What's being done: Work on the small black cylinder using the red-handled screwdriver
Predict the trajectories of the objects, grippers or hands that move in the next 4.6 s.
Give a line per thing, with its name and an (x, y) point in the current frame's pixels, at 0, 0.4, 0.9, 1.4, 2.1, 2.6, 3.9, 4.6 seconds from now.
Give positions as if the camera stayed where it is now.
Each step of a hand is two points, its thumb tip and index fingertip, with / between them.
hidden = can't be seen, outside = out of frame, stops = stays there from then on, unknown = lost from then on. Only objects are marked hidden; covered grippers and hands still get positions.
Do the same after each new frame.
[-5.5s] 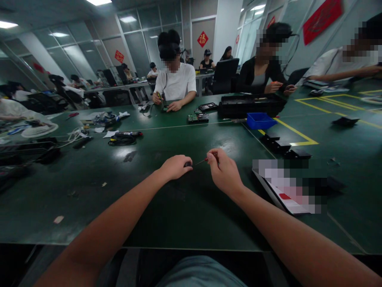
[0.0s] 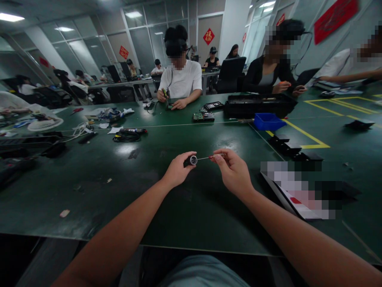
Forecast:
right hand: (215, 155)/(213, 154) (212, 156)/(221, 168) (210, 162)/(210, 161) (214, 158)/(208, 159) (224, 148)/(219, 154) (224, 151)/(219, 154) (220, 153)/(218, 155) (221, 153)/(218, 154)

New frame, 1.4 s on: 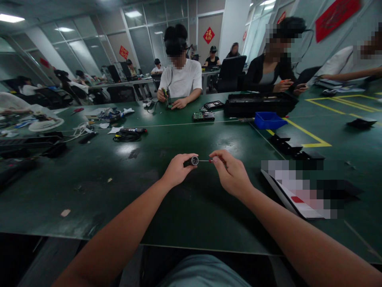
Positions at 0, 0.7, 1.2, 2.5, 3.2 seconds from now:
red-handled screwdriver: (211, 161) (217, 157) stops
right hand: (214, 158)/(208, 159) (224, 147)/(219, 153) (224, 150)/(219, 153) (220, 152)/(218, 154) (221, 152)/(218, 153)

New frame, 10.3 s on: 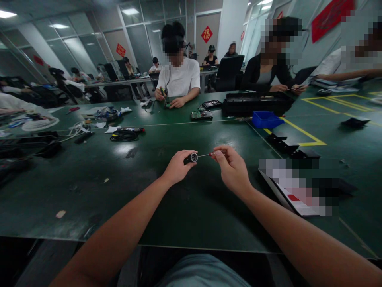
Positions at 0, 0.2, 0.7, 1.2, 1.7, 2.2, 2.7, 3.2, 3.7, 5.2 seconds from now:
right hand: (216, 151)/(213, 150) (217, 150)/(214, 152) (210, 153)/(219, 165) (210, 159)/(208, 157) (212, 152)/(208, 158) (212, 158)/(208, 160) (220, 148)/(216, 151) (224, 146)/(220, 150) (216, 148)/(216, 156) (223, 146)/(219, 151)

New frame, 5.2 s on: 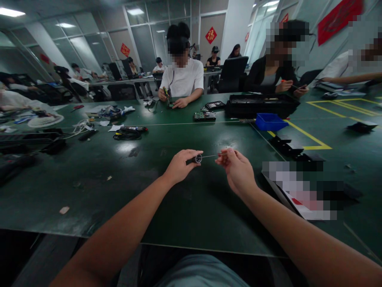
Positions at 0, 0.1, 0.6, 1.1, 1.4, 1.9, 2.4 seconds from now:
small black cylinder: (195, 159) (195, 159) (195, 160) (195, 165) (193, 159) (190, 154) (199, 166)
left hand: (199, 163)/(203, 152) (199, 163)/(203, 153) (199, 164)/(203, 154) (198, 169)/(204, 160) (196, 163)/(199, 154) (196, 156)/(195, 151) (207, 169)/(204, 162)
right hand: (227, 147)/(222, 152) (227, 147)/(223, 153) (223, 151)/(219, 153) (217, 154)/(215, 157) (217, 154)/(216, 157) (222, 152)/(219, 153) (220, 152)/(218, 154)

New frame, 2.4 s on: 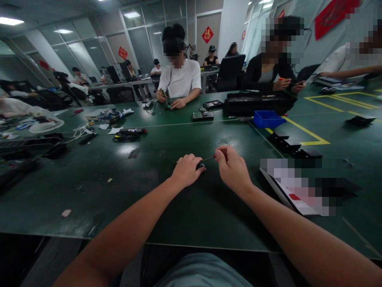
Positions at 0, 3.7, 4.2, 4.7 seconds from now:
red-handled screwdriver: (214, 156) (206, 163) stops
right hand: (217, 151)/(215, 153) (208, 157)/(206, 160) stops

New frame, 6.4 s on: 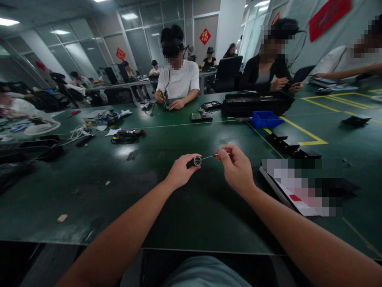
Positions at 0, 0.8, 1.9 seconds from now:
right hand: (220, 150)/(217, 152) (213, 156)/(211, 156) (215, 154)/(213, 154)

